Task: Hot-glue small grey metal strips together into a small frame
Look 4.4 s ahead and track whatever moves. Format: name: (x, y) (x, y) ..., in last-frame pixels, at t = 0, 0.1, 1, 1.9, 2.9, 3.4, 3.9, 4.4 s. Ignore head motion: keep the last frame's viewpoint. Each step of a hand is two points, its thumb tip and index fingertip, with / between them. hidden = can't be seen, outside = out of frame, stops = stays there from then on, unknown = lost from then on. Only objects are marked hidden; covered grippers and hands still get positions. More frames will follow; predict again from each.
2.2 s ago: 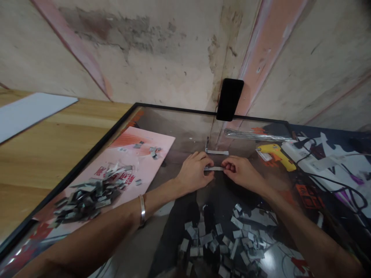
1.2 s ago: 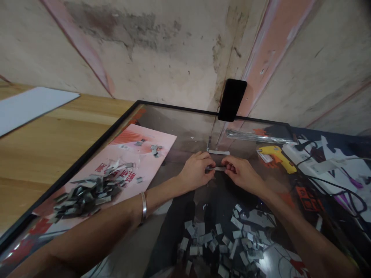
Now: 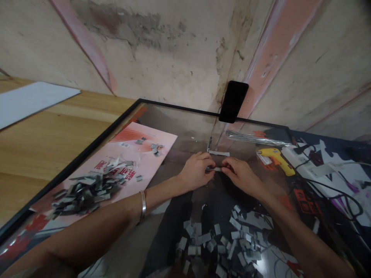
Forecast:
grey metal staple strip: (217, 169) (216, 169) (216, 169) (218, 169) (217, 169) (213, 169) (211, 170) (220, 161)
left hand: (214, 170)/(215, 169) (213, 171)/(215, 168) (213, 170)/(215, 168) (213, 170)/(215, 168) (210, 171)/(215, 167) (200, 162)/(202, 159) (201, 157)/(203, 149) (218, 163)/(216, 155)
right hand: (225, 169)/(223, 169) (225, 168)/(224, 169) (224, 168)/(223, 170) (229, 165)/(223, 165) (231, 164)/(226, 165) (216, 174)/(214, 166) (216, 171)/(215, 170) (227, 165)/(225, 164)

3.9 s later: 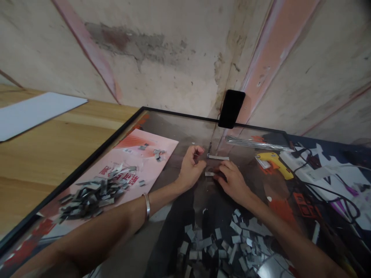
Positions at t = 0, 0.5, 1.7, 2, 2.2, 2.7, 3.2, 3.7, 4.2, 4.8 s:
grey metal staple strip: (212, 174) (220, 165) (218, 166) (216, 170) (215, 173) (217, 173) (219, 174) (217, 174) (216, 174) (226, 161)
left hand: (201, 162)/(203, 154) (218, 167)/(216, 159) (214, 169)/(217, 161) (213, 174)/(218, 165) (214, 176)/(217, 169) (213, 177)/(216, 173) (213, 176)/(216, 173) (213, 176)/(216, 173) (204, 164)/(205, 159) (211, 157)/(208, 144)
right hand: (216, 175)/(215, 174) (226, 169)/(225, 168) (224, 171)/(223, 167) (222, 173)/(220, 170) (222, 175)/(219, 172) (224, 178)/(221, 170) (225, 180)/(223, 172) (228, 176)/(226, 174) (219, 179)/(216, 174) (226, 159)/(226, 157)

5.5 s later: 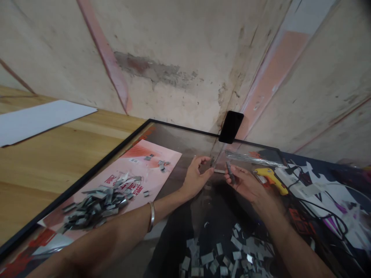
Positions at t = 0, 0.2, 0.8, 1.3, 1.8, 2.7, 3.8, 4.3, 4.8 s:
grey metal staple strip: (230, 172) (230, 171) (219, 158) (216, 158) (215, 158) (215, 159) (230, 184) (227, 189) (227, 190)
left hand: (212, 168)/(211, 160) (211, 168)/(210, 159) (212, 165)/(212, 157) (212, 165)/(213, 157) (211, 164)/(213, 157) (211, 164)/(213, 157) (232, 193)/(230, 184) (231, 192)/(229, 190) (231, 193)/(229, 189)
right hand: (231, 168)/(229, 168) (231, 168)/(230, 167) (222, 159)/(219, 156) (220, 159)/(217, 156) (219, 159)/(217, 157) (219, 160)/(216, 157) (232, 181)/(232, 178) (244, 177)/(245, 167) (264, 178)/(273, 182)

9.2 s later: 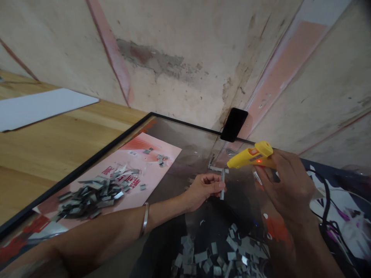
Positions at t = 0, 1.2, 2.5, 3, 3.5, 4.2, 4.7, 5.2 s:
yellow hot glue gun: (253, 158) (260, 153) (254, 157) (253, 157) (252, 158) (254, 157) (255, 157) (251, 158)
right hand: (259, 166)/(265, 152) (263, 161)/(273, 151) (260, 166)/(267, 152) (259, 166)/(266, 153) stops

